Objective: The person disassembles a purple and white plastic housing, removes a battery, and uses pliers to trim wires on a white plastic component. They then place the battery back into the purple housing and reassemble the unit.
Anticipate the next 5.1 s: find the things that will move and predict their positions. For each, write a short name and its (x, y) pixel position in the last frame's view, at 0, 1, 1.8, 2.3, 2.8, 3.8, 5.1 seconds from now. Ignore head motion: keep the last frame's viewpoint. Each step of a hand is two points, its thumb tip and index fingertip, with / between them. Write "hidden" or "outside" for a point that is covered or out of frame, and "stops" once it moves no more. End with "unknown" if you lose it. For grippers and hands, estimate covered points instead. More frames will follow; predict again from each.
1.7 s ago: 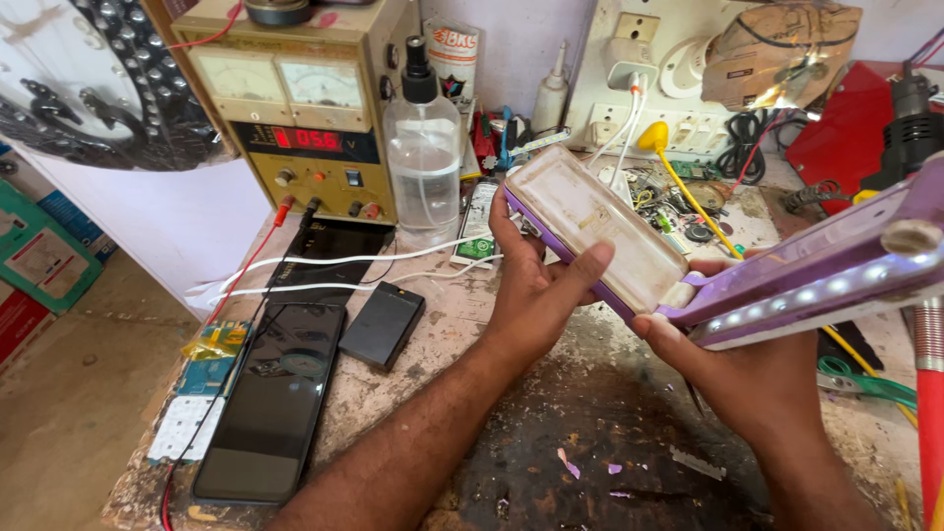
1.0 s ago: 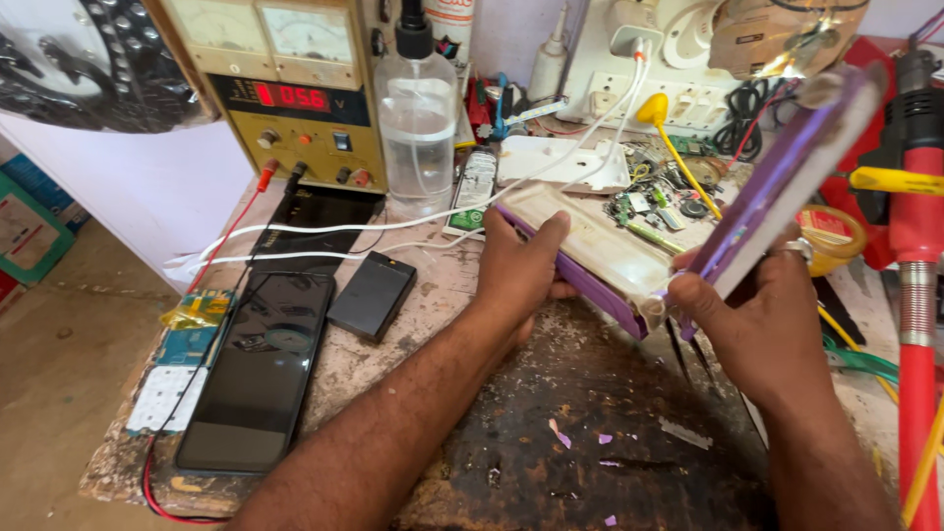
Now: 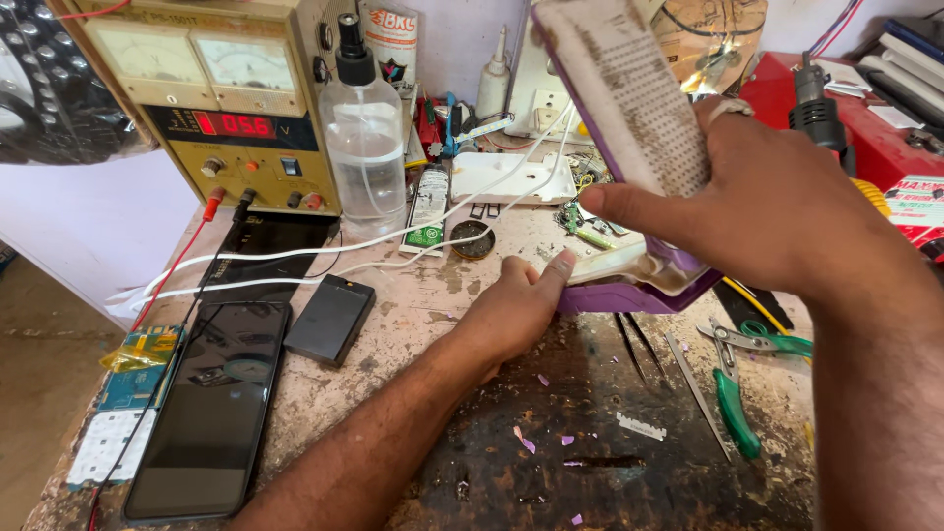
purple and white folding LED lamp: (649, 199) (581, 179) (628, 212) (629, 241) (624, 238) (619, 233) (676, 271)
left hand: (561, 260)/(532, 293) (595, 297)/(582, 238) (589, 344)/(595, 258) (609, 346)/(626, 284) (602, 341)/(624, 291) (617, 349)/(618, 294) (610, 403)/(630, 358)
right hand: (602, 214)/(717, 159) (636, 284)/(709, 222) (605, 348)/(650, 314) (625, 380)/(638, 339) (632, 376)/(633, 331) (639, 352)/(630, 326) (639, 446)/(645, 340)

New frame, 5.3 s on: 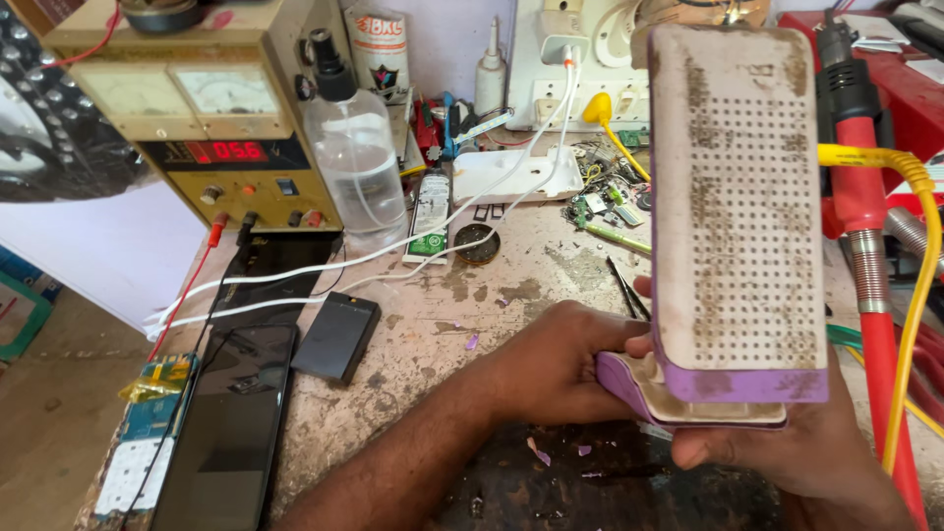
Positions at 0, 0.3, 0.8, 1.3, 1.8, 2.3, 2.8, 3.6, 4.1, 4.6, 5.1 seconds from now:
purple and white folding LED lamp: (730, 273) (761, 256) (774, 271) (715, 230) (691, 234) (687, 241) (655, 206) (593, 272) (608, 271) (636, 275) (655, 287)
left hand: (644, 410)/(663, 358) (673, 402)/(685, 321) (667, 412)/(682, 336) (649, 362)/(641, 302) (627, 366)/(628, 307) (616, 369)/(629, 308) (626, 343)/(627, 286) (597, 270)/(599, 232) (601, 266)/(604, 227) (631, 275)/(628, 223) (655, 282)/(653, 231)
right hand: (679, 456)/(685, 288) (717, 429)/(732, 275) (702, 424)/(747, 288) (696, 382)/(714, 308) (668, 392)/(690, 316) (662, 396)/(684, 328) (649, 367)/(681, 281) (637, 294)/(627, 249) (653, 307)/(649, 247) (724, 270)/(681, 230) (758, 270)/(711, 243)

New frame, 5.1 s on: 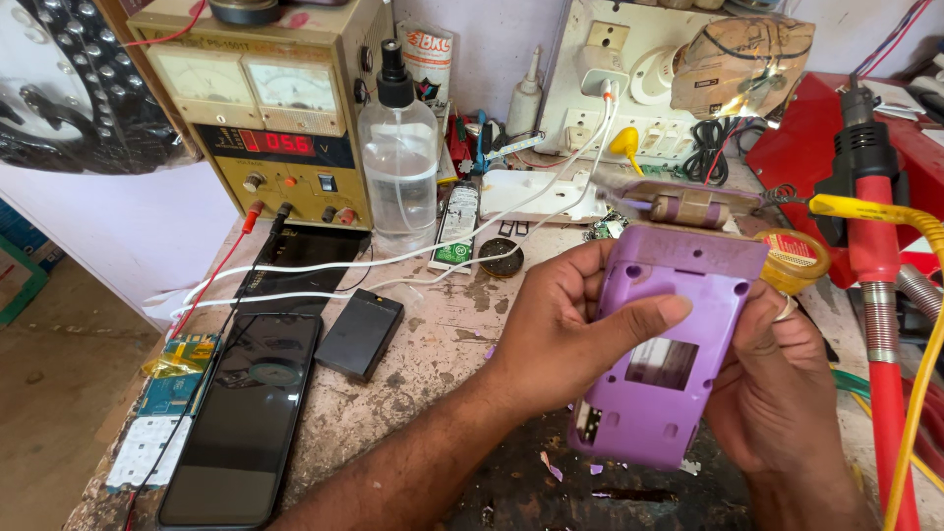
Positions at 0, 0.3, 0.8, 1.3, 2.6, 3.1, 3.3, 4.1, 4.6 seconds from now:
purple and white folding LED lamp: (668, 317) (651, 322) (659, 328) (602, 262) (602, 271) (595, 264) (589, 250) (556, 236) (567, 237)
left hand: (672, 312)/(671, 262) (660, 296)/(657, 267) (665, 347)/(663, 272) (597, 248)/(588, 208) (603, 244)/(608, 233) (593, 242)/(598, 225) (578, 245)/(584, 216) (590, 310)/(622, 288) (578, 298)/(611, 279)
right hand: (769, 311)/(723, 280) (746, 318)/(709, 287) (710, 320)/(702, 288) (613, 378)/(603, 320) (617, 375)/(608, 315) (617, 366)/(608, 313) (637, 347)/(625, 299) (644, 336)/(657, 296) (659, 356)/(698, 319)

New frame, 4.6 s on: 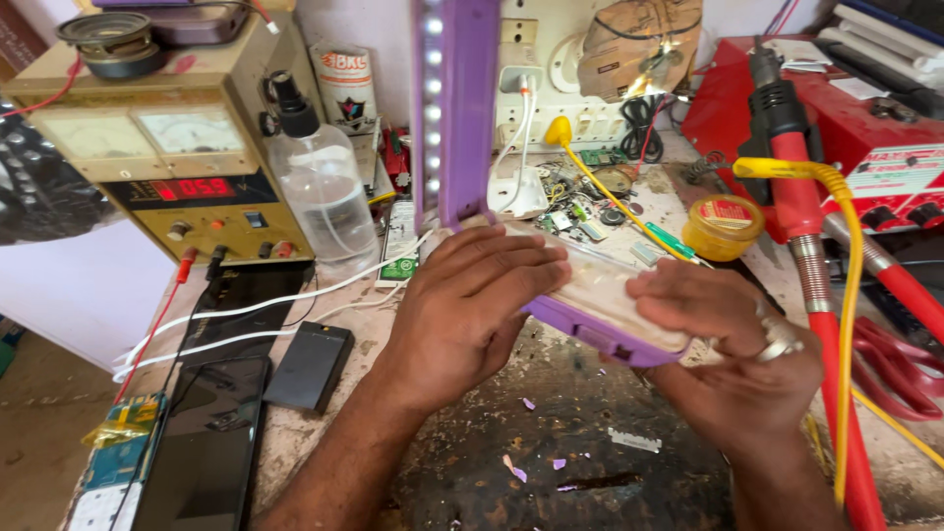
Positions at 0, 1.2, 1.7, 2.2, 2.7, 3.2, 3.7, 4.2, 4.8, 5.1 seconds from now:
purple and white folding LED lamp: (509, 236) (537, 241) (560, 244) (547, 221) (493, 219) (543, 225) (472, 337) (541, 369) (575, 382) (539, 370)
left hand: (530, 294)/(557, 271) (542, 298)/(569, 274) (544, 300)/(570, 277) (546, 306)/(555, 292) (528, 247)/(513, 214) (481, 225)/(501, 216) (490, 298)/(495, 260) (549, 351)/(547, 264) (565, 346)/(562, 280) (550, 346)/(540, 252)
right hand: (616, 339)/(644, 298) (602, 359)/(614, 323) (610, 390)/(635, 312) (644, 306)/(600, 305) (557, 344)/(542, 280) (581, 319)/(546, 307) (568, 270)/(542, 216) (594, 314)/(568, 232) (634, 323)/(595, 269) (574, 315)/(571, 236)

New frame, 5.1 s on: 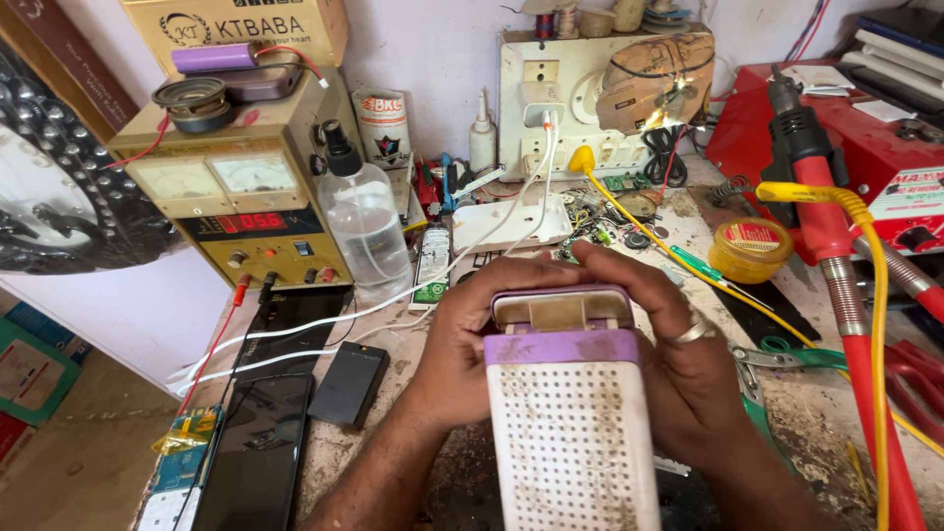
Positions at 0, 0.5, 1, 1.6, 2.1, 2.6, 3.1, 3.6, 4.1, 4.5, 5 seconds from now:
purple and white folding LED lamp: (566, 391) (635, 366) (718, 335) (708, 317) (714, 295) (727, 296) (715, 306) (684, 287) (671, 297) (670, 297) (605, 225)
left hand: (577, 368)/(565, 276) (581, 323)/(577, 248) (630, 316)/(620, 231) (617, 300)/(604, 221) (608, 294)/(600, 229) (616, 298)/(613, 229) (605, 298)/(604, 238) (611, 313)/(620, 243) (586, 331)/(601, 236) (602, 336)/(591, 234) (561, 283)/(548, 240)
right hand: (600, 337)/(595, 261) (598, 324)/(608, 239) (658, 299)/(658, 246) (659, 293)/(640, 250) (652, 287)/(643, 220) (658, 275)/(660, 226) (638, 281)/(646, 234) (657, 274)/(666, 232) (630, 306)/(633, 247) (642, 308)/(645, 248) (667, 304)/(671, 288)

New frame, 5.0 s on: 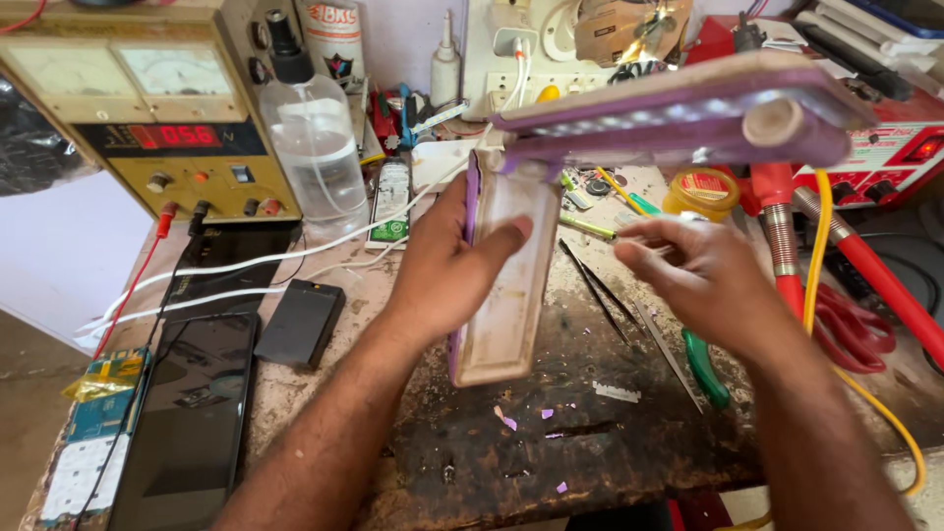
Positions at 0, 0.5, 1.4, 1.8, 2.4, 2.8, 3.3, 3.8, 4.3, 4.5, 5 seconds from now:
purple and white folding LED lamp: (568, 170) (561, 204) (569, 254) (552, 282) (547, 276) (546, 279) stops
flat metal pry tool: (671, 358) (671, 358) (623, 286) (597, 277) (598, 243) (600, 239) (589, 250) (581, 241) (578, 238) stops
left hand: (522, 228)/(509, 184) (510, 250)/(494, 212) (526, 293)/(522, 265) (528, 307)/(516, 288) (529, 306)/(516, 286) (529, 298)/(511, 283) (523, 300)/(503, 285) (525, 303)/(497, 281) (525, 299)/(492, 285) (522, 298)/(491, 284) (532, 307)/(501, 290)
right hand: (619, 252)/(622, 238) (670, 311)/(674, 295) (574, 278)/(590, 267) (553, 268)/(577, 263) (553, 246)/(575, 238) (553, 243)/(577, 235) (542, 245)/(567, 239) (536, 241)/(554, 242) (533, 244)/(551, 243) (531, 243)/(545, 243) (546, 248)/(552, 249)

